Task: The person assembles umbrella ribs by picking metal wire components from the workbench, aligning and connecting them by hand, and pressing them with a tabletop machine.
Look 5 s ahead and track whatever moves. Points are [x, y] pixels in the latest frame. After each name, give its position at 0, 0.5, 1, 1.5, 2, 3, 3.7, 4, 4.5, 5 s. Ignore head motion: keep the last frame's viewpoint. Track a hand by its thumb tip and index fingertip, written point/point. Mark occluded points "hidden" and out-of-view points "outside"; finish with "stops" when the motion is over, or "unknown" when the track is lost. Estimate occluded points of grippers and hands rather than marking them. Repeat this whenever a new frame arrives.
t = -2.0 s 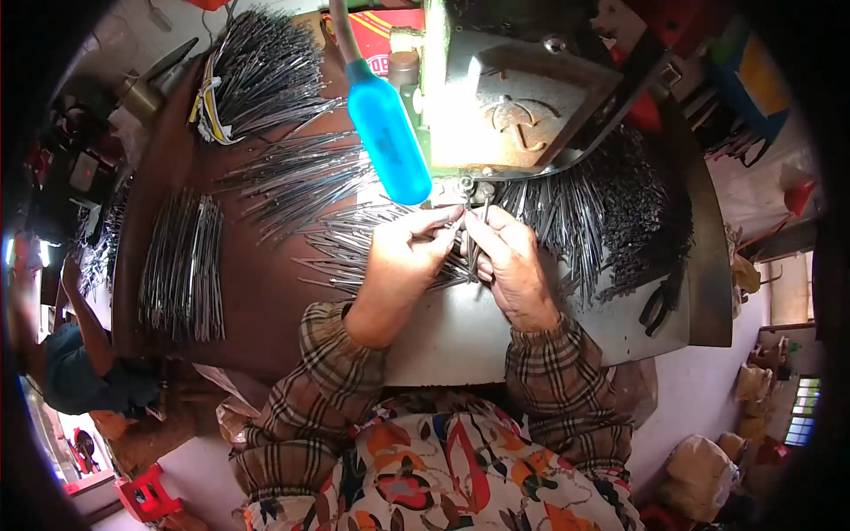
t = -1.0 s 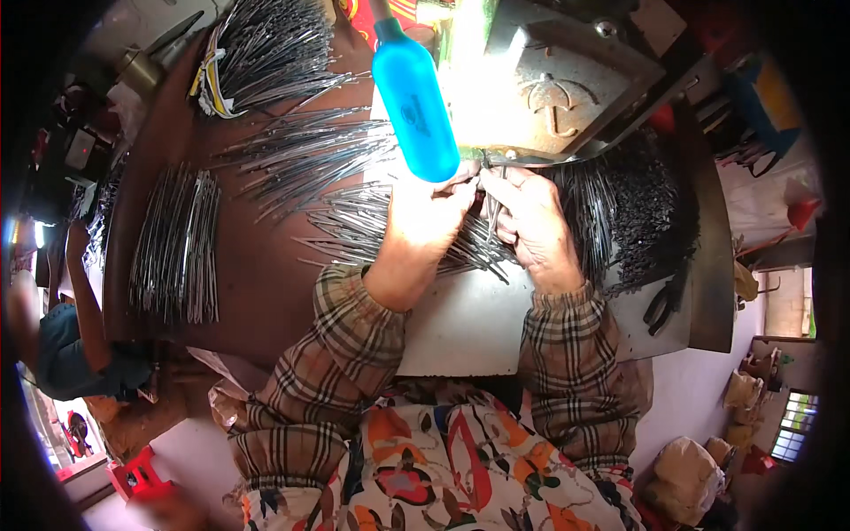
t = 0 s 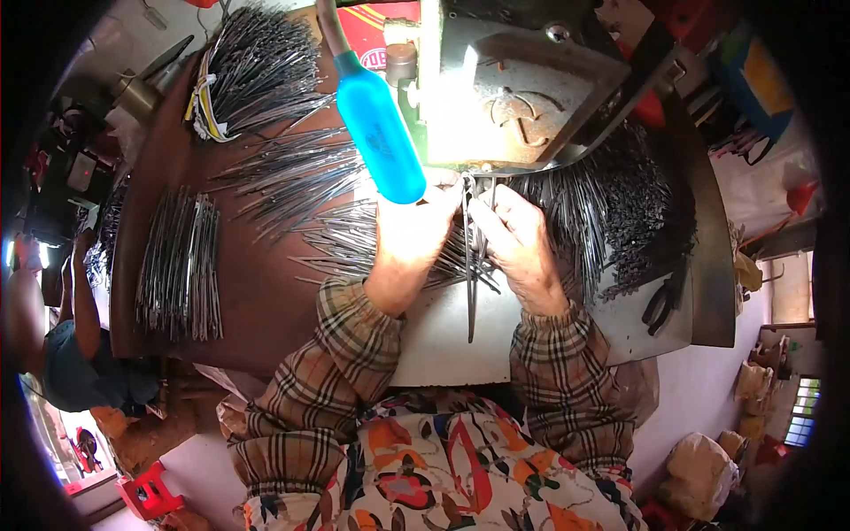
hinged metal umbrella rib: [470, 252] [471, 254] [463, 255] [463, 204] [467, 200] [466, 176] [465, 169] [491, 189] [455, 275] [451, 277]
left hand: [463, 191]/[456, 192] [449, 205]/[453, 191] [416, 244]/[431, 216] [413, 218]/[417, 201] [431, 209]/[432, 191] [431, 198]/[450, 181] [417, 195]/[438, 171] [410, 218]/[417, 204] [424, 235]/[436, 230] [442, 232]/[430, 203]
right hand: [475, 206]/[474, 216] [480, 206]/[473, 211] [472, 205]/[472, 215] [496, 198]/[489, 198] [501, 190]/[498, 186] [521, 174]/[515, 166] [524, 166]/[519, 155] [573, 213]/[571, 213] [592, 312]/[600, 300] [602, 325]/[600, 306]

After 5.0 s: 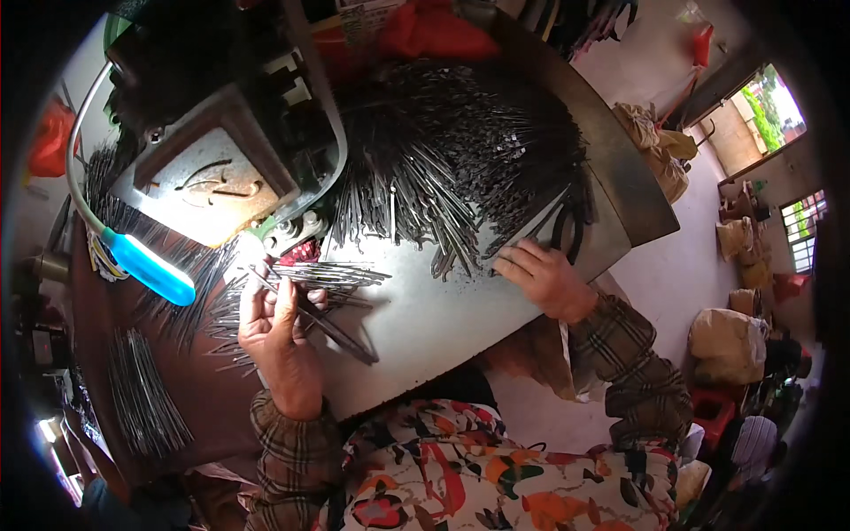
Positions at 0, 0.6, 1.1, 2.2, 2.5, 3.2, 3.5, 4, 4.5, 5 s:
hinged metal umbrella rib: [316, 316] [311, 315] [309, 311] [300, 296] [296, 299] [302, 281] [305, 287] [305, 293] [160, 355] hidden
thin steel wire: [531, 226] [443, 274] [354, 323] [344, 311] [340, 310] [325, 307] [331, 309] [329, 309] hidden hidden
left hand: [284, 283]/[270, 261] [303, 276]/[296, 251] [309, 275]/[299, 241] [297, 274]/[304, 256] [306, 317]/[315, 304] [312, 295]/[318, 287] [309, 293]/[322, 290] [311, 292]/[324, 284] [173, 382]/[151, 368] [209, 371]/[186, 351]
right hand: [513, 280]/[500, 263] [322, 253]/[326, 239] [309, 250]/[314, 250] [299, 226]/[304, 239] [297, 229]/[305, 244] [302, 237]/[300, 245] [302, 232]/[305, 244] [296, 240]/[297, 250] [400, 217]/[400, 226] [500, 297]/[501, 280]

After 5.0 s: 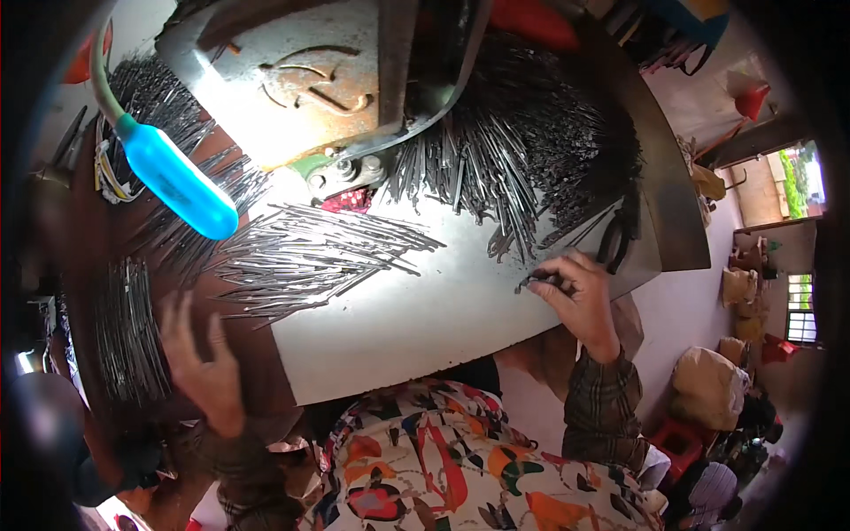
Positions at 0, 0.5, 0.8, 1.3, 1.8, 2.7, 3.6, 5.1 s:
hinged metal umbrella rib: hidden hidden hidden [489, 228] [447, 250] [367, 205] [355, 164] [372, 216]
grooved metal strut: hidden hidden hidden [360, 225] [368, 246] [319, 220] [313, 193] hidden
left hand: [209, 319]/[186, 294] [383, 283]/[397, 258] [377, 277]/[395, 255] [363, 241]/[378, 215] [380, 256]/[380, 242] [331, 222]/[330, 213] [322, 193]/[320, 177] [332, 230]/[343, 220]
right hand: [537, 288]/[542, 272] [521, 237]/[531, 230] [495, 223]/[506, 225] [491, 215]/[487, 198] [426, 256]/[437, 238] [371, 211]/[355, 195] [360, 180]/[354, 174] [396, 230]/[390, 208]

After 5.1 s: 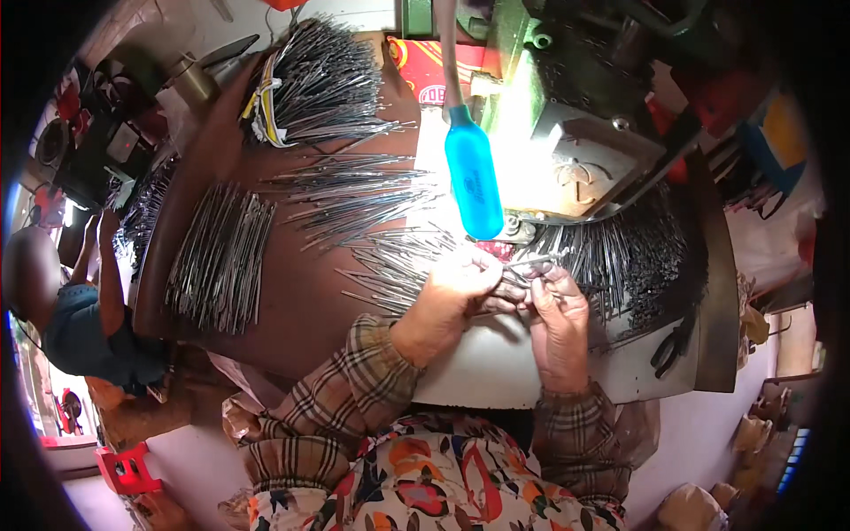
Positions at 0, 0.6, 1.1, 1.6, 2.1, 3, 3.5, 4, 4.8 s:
hinged metal umbrella rib: [521, 269] [516, 299] [521, 291] [511, 267] [510, 265] [517, 259] [520, 258] [488, 284] [504, 286]
left hand: [491, 267]/[497, 263] [401, 214]/[402, 207] [399, 209]/[412, 199] [486, 272]/[493, 237] [495, 270]/[501, 237] [501, 249]/[510, 227] [506, 251]/[510, 229] [495, 240]/[493, 240] [505, 228]/[506, 222]
right hand: [533, 287]/[532, 269] [522, 292]/[522, 291] [519, 283]/[515, 284] [508, 250]/[503, 252] [510, 250]/[506, 253] [519, 234]/[508, 233] [518, 236]/[509, 247] [513, 247]/[508, 256] [514, 247]/[509, 247]

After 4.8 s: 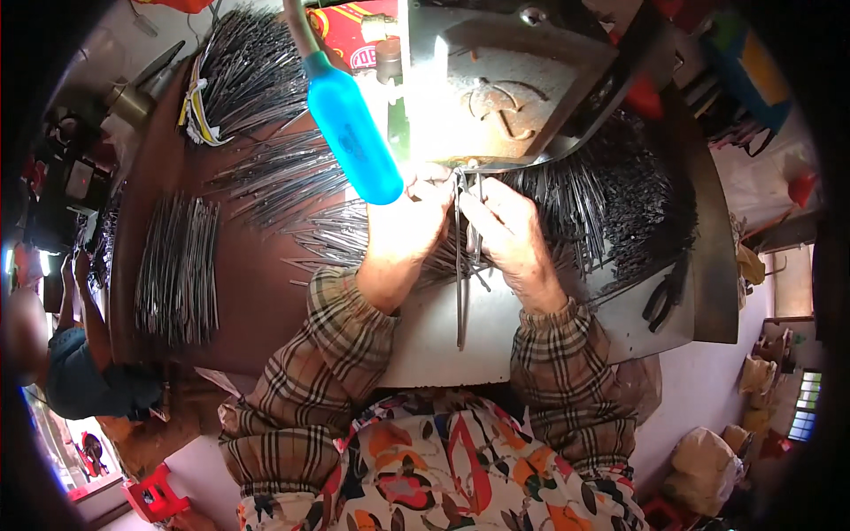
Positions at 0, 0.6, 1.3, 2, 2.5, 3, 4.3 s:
hinged metal umbrella rib: [460, 250] [469, 254] [454, 254] [454, 199] [457, 200] [458, 171] [472, 209]
left hand: [450, 185]/[453, 177] [440, 210]/[444, 190] [440, 274]/[436, 250] [420, 214]/[419, 202] [419, 215]/[422, 202] [427, 194]/[434, 177] [390, 225]/[387, 207]
right hand: [465, 204]/[460, 205] [474, 204]/[463, 214] [466, 206]/[463, 207] [490, 189]/[484, 190] [488, 187]/[483, 187] [500, 172]/[494, 161] [555, 216]/[549, 217]

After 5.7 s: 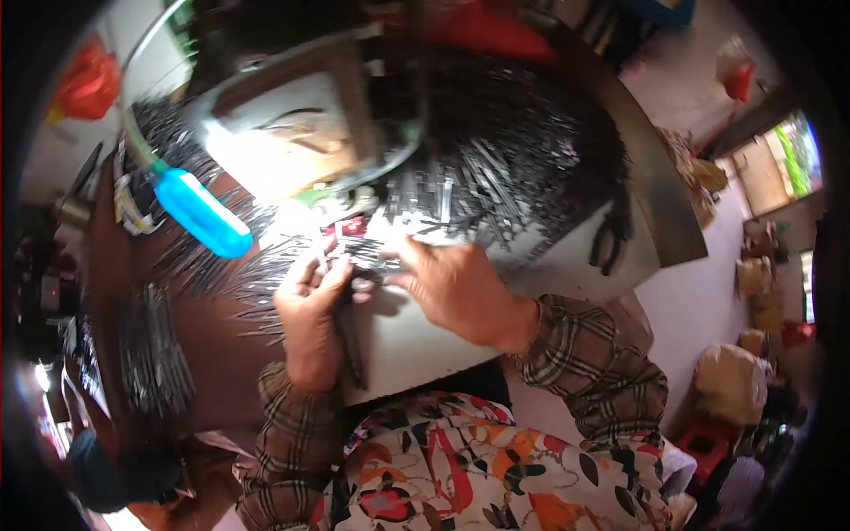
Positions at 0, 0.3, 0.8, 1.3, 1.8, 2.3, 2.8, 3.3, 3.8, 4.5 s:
hinged metal umbrella rib: [348, 319] [336, 301] [333, 295] [337, 268] [338, 257] [338, 278] [344, 263] [347, 253] [346, 261] [286, 303]
thin steel wire: hidden [386, 308] [374, 304] [378, 291] [382, 290] [379, 292] [359, 290] [362, 288] [377, 291] hidden
left hand: [346, 263]/[338, 237] [337, 258]/[334, 233] [340, 255]/[339, 228] [345, 236]/[345, 211] [349, 223]/[348, 204] [341, 291]/[351, 272] [349, 275]/[358, 270] [351, 267]/[362, 258] [346, 271]/[357, 271] [299, 293]/[294, 271]
right hand: [398, 280]/[393, 252] [347, 236]/[350, 240] [349, 238]/[346, 236] [352, 217]/[351, 226] [353, 204]/[349, 217] [349, 202]/[351, 215] [346, 207]/[343, 215] [348, 206]/[350, 211] [354, 204]/[354, 219] [368, 210]/[363, 216]

